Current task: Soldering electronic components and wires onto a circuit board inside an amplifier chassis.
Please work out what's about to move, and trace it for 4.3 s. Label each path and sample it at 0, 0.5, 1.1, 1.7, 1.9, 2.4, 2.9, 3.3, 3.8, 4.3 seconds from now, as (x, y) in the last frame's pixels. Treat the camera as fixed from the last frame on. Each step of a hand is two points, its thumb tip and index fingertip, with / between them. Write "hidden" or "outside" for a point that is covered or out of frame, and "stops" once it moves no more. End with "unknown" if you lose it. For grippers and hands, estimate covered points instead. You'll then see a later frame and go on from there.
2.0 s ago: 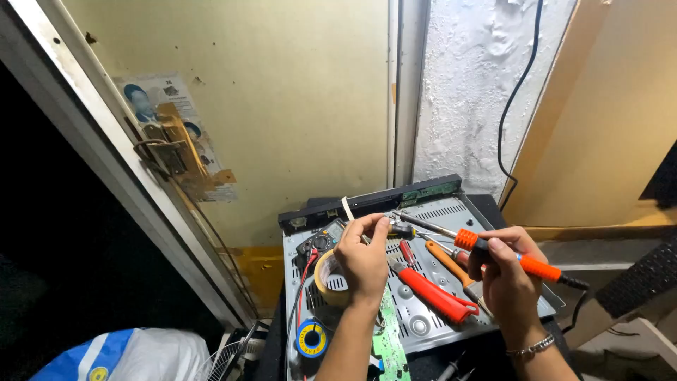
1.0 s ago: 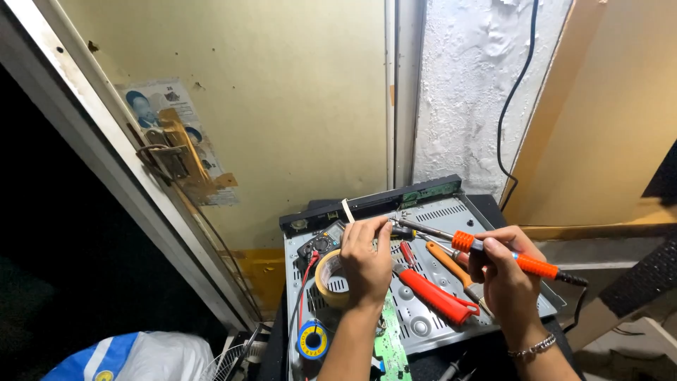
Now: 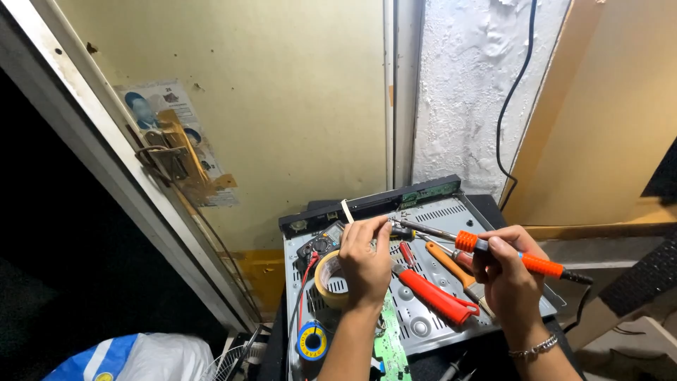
orange soldering iron: (497, 250) (497, 250) (497, 250) (502, 249) (518, 237) (499, 234) (501, 246) stops
right hand: (493, 242)/(485, 246) (493, 240)/(482, 246) (494, 240)/(483, 246) (498, 238)/(486, 245) (519, 222)/(516, 223) (497, 221)/(495, 220) (505, 235)/(491, 244) stops

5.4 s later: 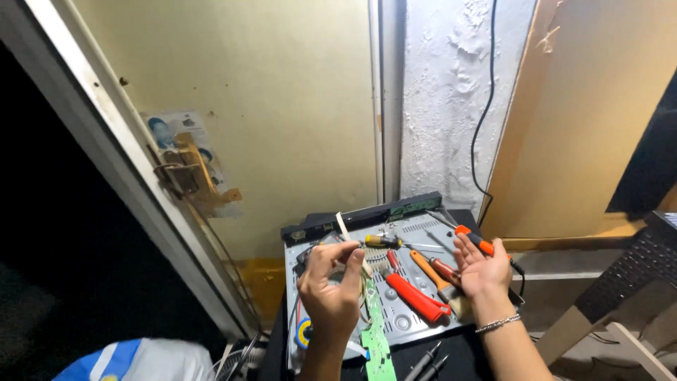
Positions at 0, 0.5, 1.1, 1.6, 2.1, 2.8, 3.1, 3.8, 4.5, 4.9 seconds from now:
orange soldering iron: (473, 239) (461, 259) stops
red utility knife: (415, 296) (415, 296) (420, 282) (429, 378) (423, 364) (439, 355) (429, 357) (449, 357) (444, 356) (442, 364)
tiny electronic component: hidden hidden hidden hidden hidden (394, 330) (393, 330) (405, 349) (411, 359) (409, 354)
left hand: (357, 254)/(356, 249) outside outside (371, 349)/(370, 345) (373, 335)/(375, 333) (393, 332)/(392, 330) (393, 334)/(392, 331) (400, 352)/(401, 350) (409, 363)/(406, 362) (406, 359)/(408, 353)
right hand: (495, 238)/(464, 239) (483, 244)/(466, 247) (427, 290)/(419, 274) outside/(418, 354) (425, 377)/(410, 341) (430, 364)/(422, 332) (422, 368)/(412, 333) (424, 360)/(422, 345) (420, 356)/(415, 359) (417, 364)/(414, 361)

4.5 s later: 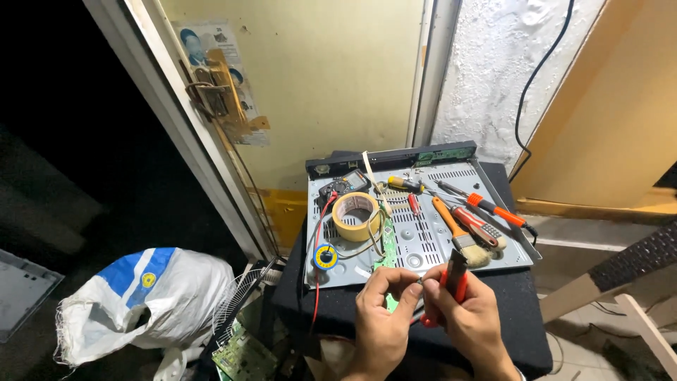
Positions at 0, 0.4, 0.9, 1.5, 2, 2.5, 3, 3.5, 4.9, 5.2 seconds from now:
red utility knife: (453, 286) (449, 291) (446, 295) (452, 299) (439, 293) (430, 293) (446, 293) (447, 290) hidden hidden
tiny electronic component: (421, 282) (420, 278) (420, 273) (419, 272) (417, 275) (413, 269) (422, 274) stops
left hand: (419, 283)/(416, 283) (416, 282)/(419, 277) (416, 279)/(417, 270) (414, 275)/(416, 270) (412, 277)/(413, 272) (409, 273)/(410, 267) (417, 279)/(419, 272) (418, 277)/(419, 269) (422, 281)/(422, 278) (422, 282)/(422, 278)
right hand: (430, 282)/(425, 284) (427, 287)/(424, 284) (434, 300)/(428, 287) (439, 297)/(430, 284) (428, 292)/(429, 279) (420, 298)/(417, 286) (426, 279)/(423, 280) (432, 282)/(425, 275) (430, 290)/(424, 298) (432, 298)/(423, 286)

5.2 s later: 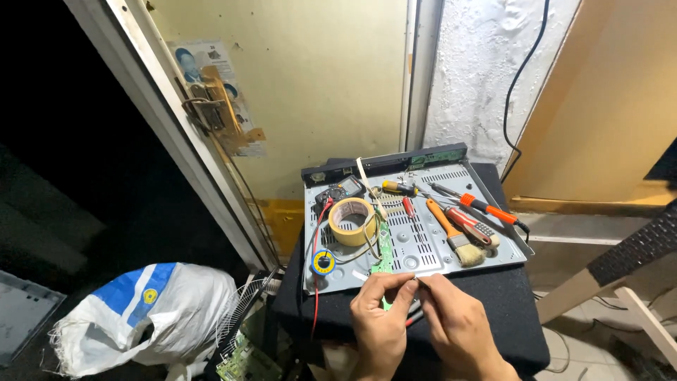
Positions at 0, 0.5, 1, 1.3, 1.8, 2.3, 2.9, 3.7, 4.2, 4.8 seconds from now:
red utility knife: hidden hidden hidden hidden hidden hidden hidden (471, 288) (491, 265) (478, 263)
tiny electronic component: (417, 276) (417, 275) (415, 279) (414, 279) (423, 263) (419, 279) (421, 283) hidden hidden hidden
left hand: (413, 282)/(413, 278) (410, 278)/(413, 277) (410, 282)/(411, 279) (408, 281)/(411, 281) (417, 264)/(419, 262) (414, 280)/(414, 275) (416, 286)/(418, 284) (404, 345)/(406, 342) (401, 307)/(406, 307) (358, 282)/(364, 280)
right hand: (425, 298)/(415, 287) (430, 286)/(428, 275) (429, 301)/(420, 286) (420, 293)/(415, 285) (432, 278)/(431, 273) (434, 294)/(424, 282) (460, 274)/(447, 268) (471, 294)/(465, 305) (484, 272)/(480, 268) (470, 273)/(475, 257)

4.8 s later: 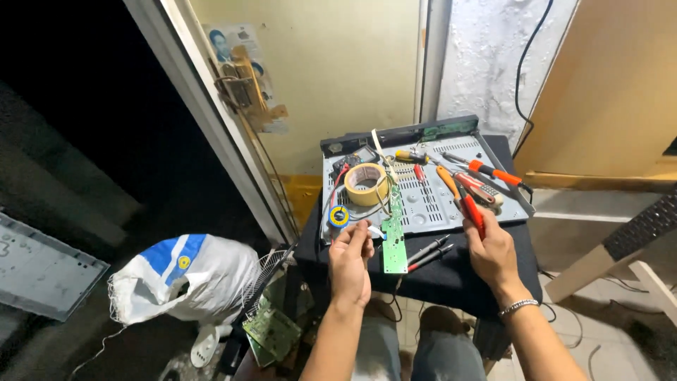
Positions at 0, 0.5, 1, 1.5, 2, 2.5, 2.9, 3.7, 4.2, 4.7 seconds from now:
red utility knife: (474, 214) (475, 215) (459, 214) (418, 195) (410, 194) (418, 190) (413, 196) (417, 191) (415, 196) (413, 197)
left hand: (364, 223)/(369, 223) (353, 225)/(359, 225) (391, 202)/(393, 200) (379, 183)/(380, 181) (381, 182)/(384, 182) stops
right hand: (467, 222)/(472, 209) (461, 223)/(473, 209) (458, 230)/(459, 205) (407, 197)/(407, 181) (403, 196)/(399, 181) (409, 191)/(409, 177) (405, 197)/(404, 183) (409, 191)/(412, 181) (407, 195)/(406, 183) (406, 196)/(405, 185)

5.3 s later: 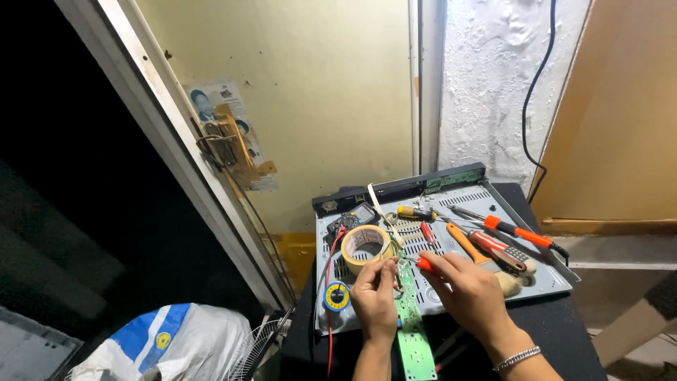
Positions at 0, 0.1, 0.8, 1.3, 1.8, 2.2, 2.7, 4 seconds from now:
red utility knife: (433, 271) (431, 272) (451, 257) (436, 275) (474, 247) (463, 278) (472, 288) (472, 288)
tiny electronic component: (396, 258) (395, 258) (403, 268) (399, 263) (405, 262) (416, 269) (421, 275) hidden
left hand: (390, 262)/(397, 259) (391, 261)/(399, 259) (397, 270)/(405, 274) (394, 265)/(402, 271) (403, 268)/(403, 264) (410, 271)/(414, 270) (418, 272)/(423, 279) (408, 304)/(409, 303)
right hand: (422, 270)/(421, 255) (423, 273)/(418, 256) (444, 259)/(444, 243) (427, 277)/(423, 259) (471, 253)/(479, 244) (446, 261)/(437, 249) (425, 277)/(421, 275) (465, 250)/(461, 249)

